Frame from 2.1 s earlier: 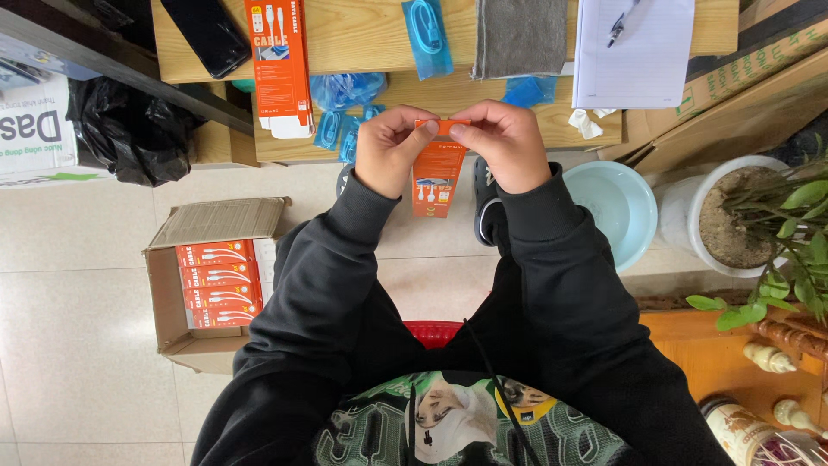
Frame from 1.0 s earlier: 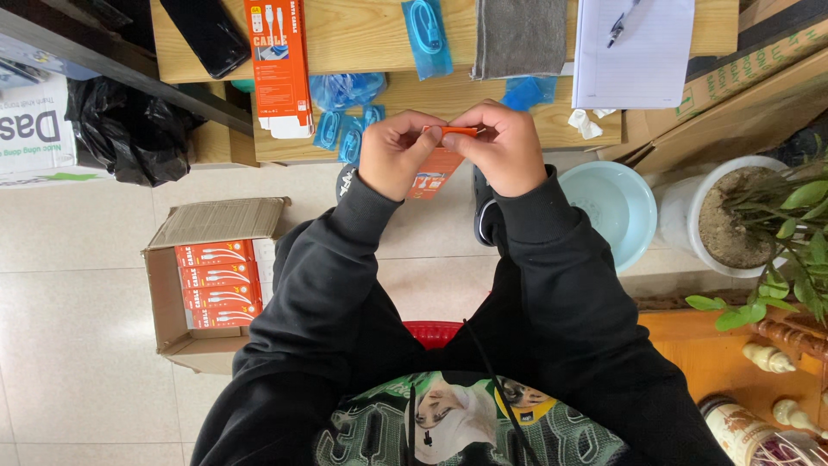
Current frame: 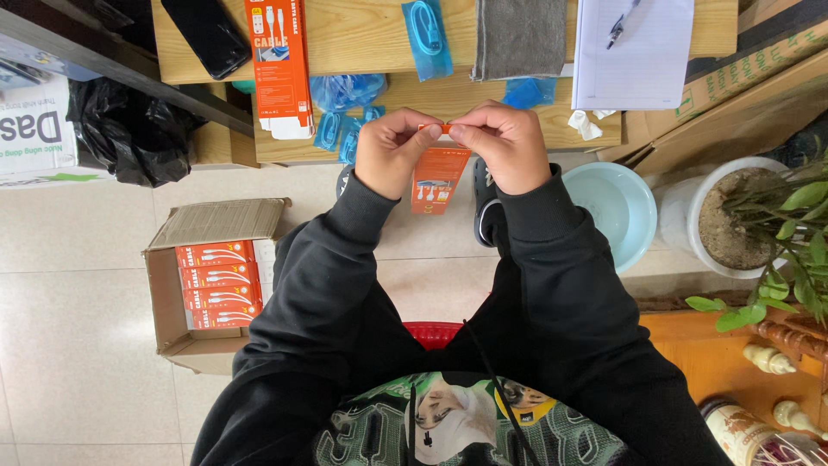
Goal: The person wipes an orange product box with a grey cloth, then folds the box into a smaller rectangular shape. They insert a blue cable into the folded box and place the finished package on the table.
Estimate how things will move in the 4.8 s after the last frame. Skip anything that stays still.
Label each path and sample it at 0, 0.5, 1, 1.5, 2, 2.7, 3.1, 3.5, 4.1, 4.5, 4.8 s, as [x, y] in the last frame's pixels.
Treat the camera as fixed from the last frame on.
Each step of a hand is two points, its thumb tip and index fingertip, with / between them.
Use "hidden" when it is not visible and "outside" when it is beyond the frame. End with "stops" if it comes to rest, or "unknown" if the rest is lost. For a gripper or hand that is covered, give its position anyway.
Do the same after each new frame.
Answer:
orange cable product box: [437, 170] [439, 172] [435, 149] [433, 162] [435, 185] [432, 192] [432, 201] [436, 202] [442, 210] [431, 198] [425, 192]
left hand: [438, 125]/[441, 122] [438, 124]/[440, 119] [443, 139]/[433, 114] [453, 141]/[450, 111] [445, 136]/[429, 110] [437, 134]/[416, 114] [435, 144]/[415, 128] [438, 141]/[411, 121] [422, 140]/[443, 113] [434, 138]/[459, 118] [432, 138]/[448, 119]
right hand: [450, 129]/[451, 126] [449, 125]/[450, 124] [463, 119]/[470, 102] [481, 104]/[474, 100] [456, 124]/[462, 103] [456, 129]/[462, 113] [458, 139]/[464, 126] [459, 136]/[484, 109] [453, 139]/[459, 114] [452, 128]/[462, 121] [449, 144]/[454, 126]

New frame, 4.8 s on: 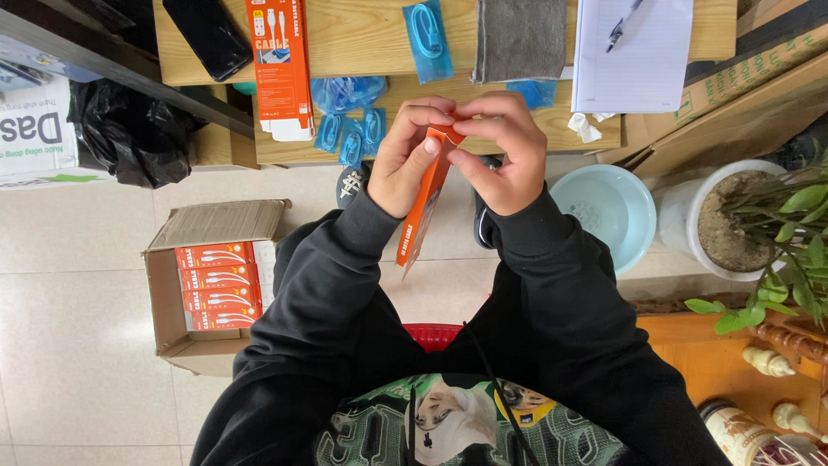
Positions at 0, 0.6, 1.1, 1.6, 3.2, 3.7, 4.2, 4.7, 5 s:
orange cable product box: [426, 194] [438, 175] [434, 150] [447, 165] [394, 212] [409, 209] [414, 202] [423, 174] [435, 165]
left hand: [433, 140]/[449, 122] [457, 188]/[429, 106] [459, 185]/[419, 84] [467, 206]/[439, 123] [360, 121]/[403, 105] [373, 138]/[419, 117] [380, 139]/[426, 121] [441, 169]/[444, 128] [457, 202]/[439, 138]
right hand: [449, 147]/[455, 128] [476, 174]/[447, 127] [482, 209]/[444, 160] [498, 162]/[451, 129] unknown

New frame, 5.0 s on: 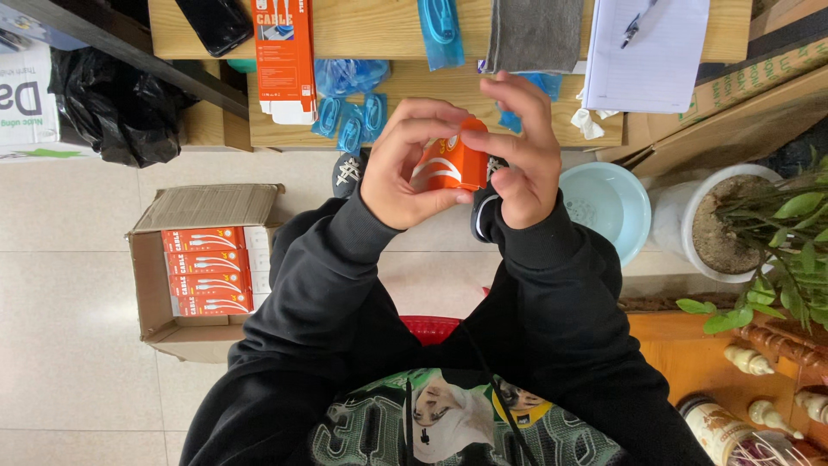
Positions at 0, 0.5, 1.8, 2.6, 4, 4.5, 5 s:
orange cable product box: [450, 160] [448, 144] [454, 203] [444, 191] [429, 171] [429, 161] [436, 153]
left hand: [470, 200]/[457, 132] [463, 187]/[423, 92] [439, 149]/[455, 103] [449, 128]/[452, 95] [428, 115]/[422, 103] [426, 119]/[415, 102] [433, 122]/[416, 114]
right hand: [504, 170]/[461, 140] [496, 206]/[447, 160] [502, 122]/[484, 110] [481, 123]/[484, 106] [465, 134]/[460, 109] [448, 140]/[456, 109] [454, 134]/[458, 110]

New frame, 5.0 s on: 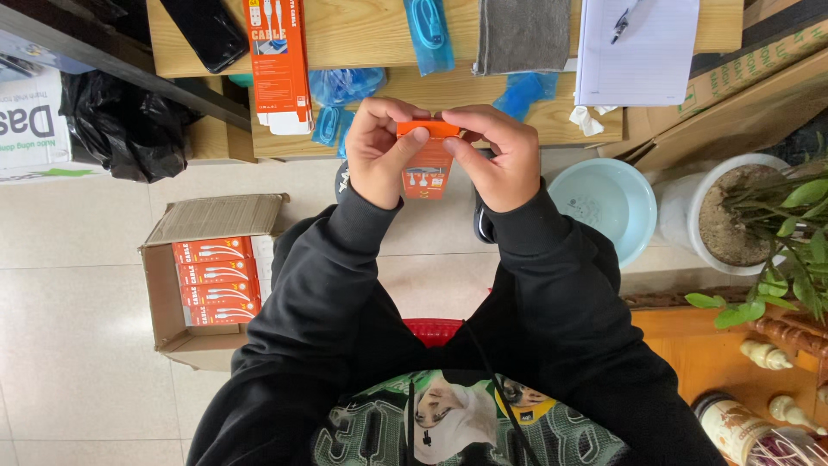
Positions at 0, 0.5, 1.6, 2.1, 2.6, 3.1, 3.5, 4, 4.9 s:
orange cable product box: [427, 157] [428, 129] [401, 135] [396, 131] [407, 132] [411, 130] [416, 130] [430, 119] [440, 135]
left hand: [423, 127]/[406, 120] [456, 135]/[417, 97] [442, 138]/[441, 96] [433, 133]/[432, 90] [445, 130]/[439, 102] [451, 131]/[445, 110] [447, 130]/[428, 99] [455, 139]/[409, 81] [457, 156]/[434, 96]
right hand: [444, 137]/[446, 114] [463, 119]/[467, 105] [472, 122]/[476, 117] [451, 133]/[452, 116] [457, 133]/[457, 117] [457, 132]/[451, 124] [454, 131]/[461, 106] [451, 134]/[465, 97] [441, 157]/[440, 97]

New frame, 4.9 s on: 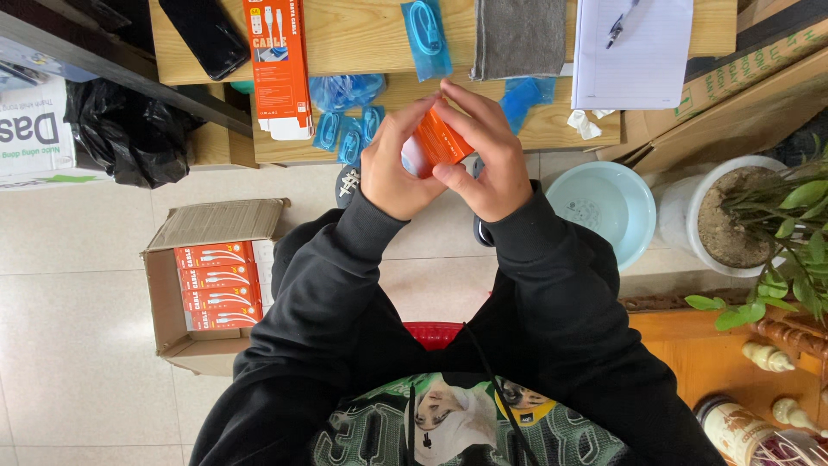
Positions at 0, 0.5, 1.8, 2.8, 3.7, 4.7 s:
orange cable product box: [436, 138] [433, 155] [444, 227] [447, 153] [457, 160] [441, 180]
left hand: [453, 159]/[429, 101] [448, 166]/[427, 103] [446, 196]/[476, 161] [463, 193]/[444, 137] [431, 161]/[435, 115] [431, 138]/[439, 134]
right hand: [437, 161]/[436, 102] [441, 166]/[441, 129] [464, 173]/[463, 173] [456, 163]/[457, 101] [470, 130]/[478, 98] [461, 139]/[457, 129]

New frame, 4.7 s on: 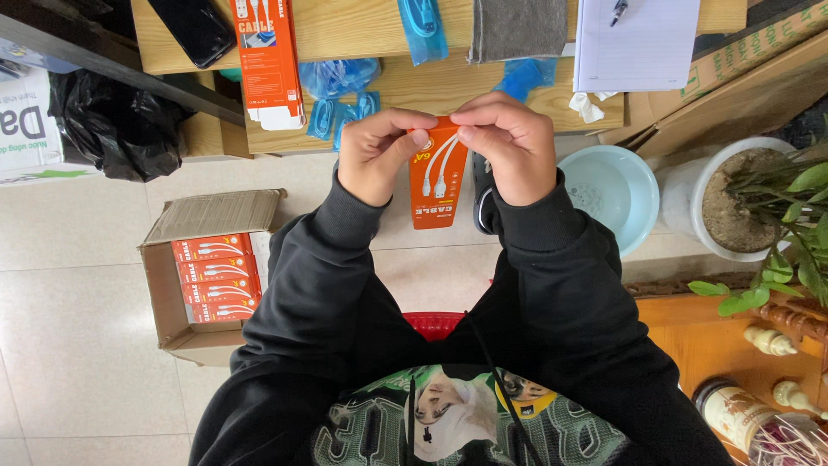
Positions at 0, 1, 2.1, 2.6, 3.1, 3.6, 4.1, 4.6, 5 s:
orange cable product box: [437, 171] [436, 207] [429, 203] [423, 176] [428, 159] [423, 188] [438, 165] [414, 71] [465, 80]
left hand: [427, 127]/[435, 123] [438, 146]/[431, 124] [424, 132]/[419, 116] [410, 115]/[412, 104] [413, 126]/[409, 102] [404, 119]/[406, 106] [393, 101]/[383, 92] [319, 69]/[329, 74] [367, 87]/[371, 86]
right hand: [458, 128]/[454, 117] [441, 149]/[427, 128] [434, 152]/[472, 134] [450, 137]/[462, 119] [454, 137]/[464, 108] [449, 146]/[463, 109] [477, 99]/[466, 83] [506, 145]/[499, 47] [483, 128]/[517, 58]

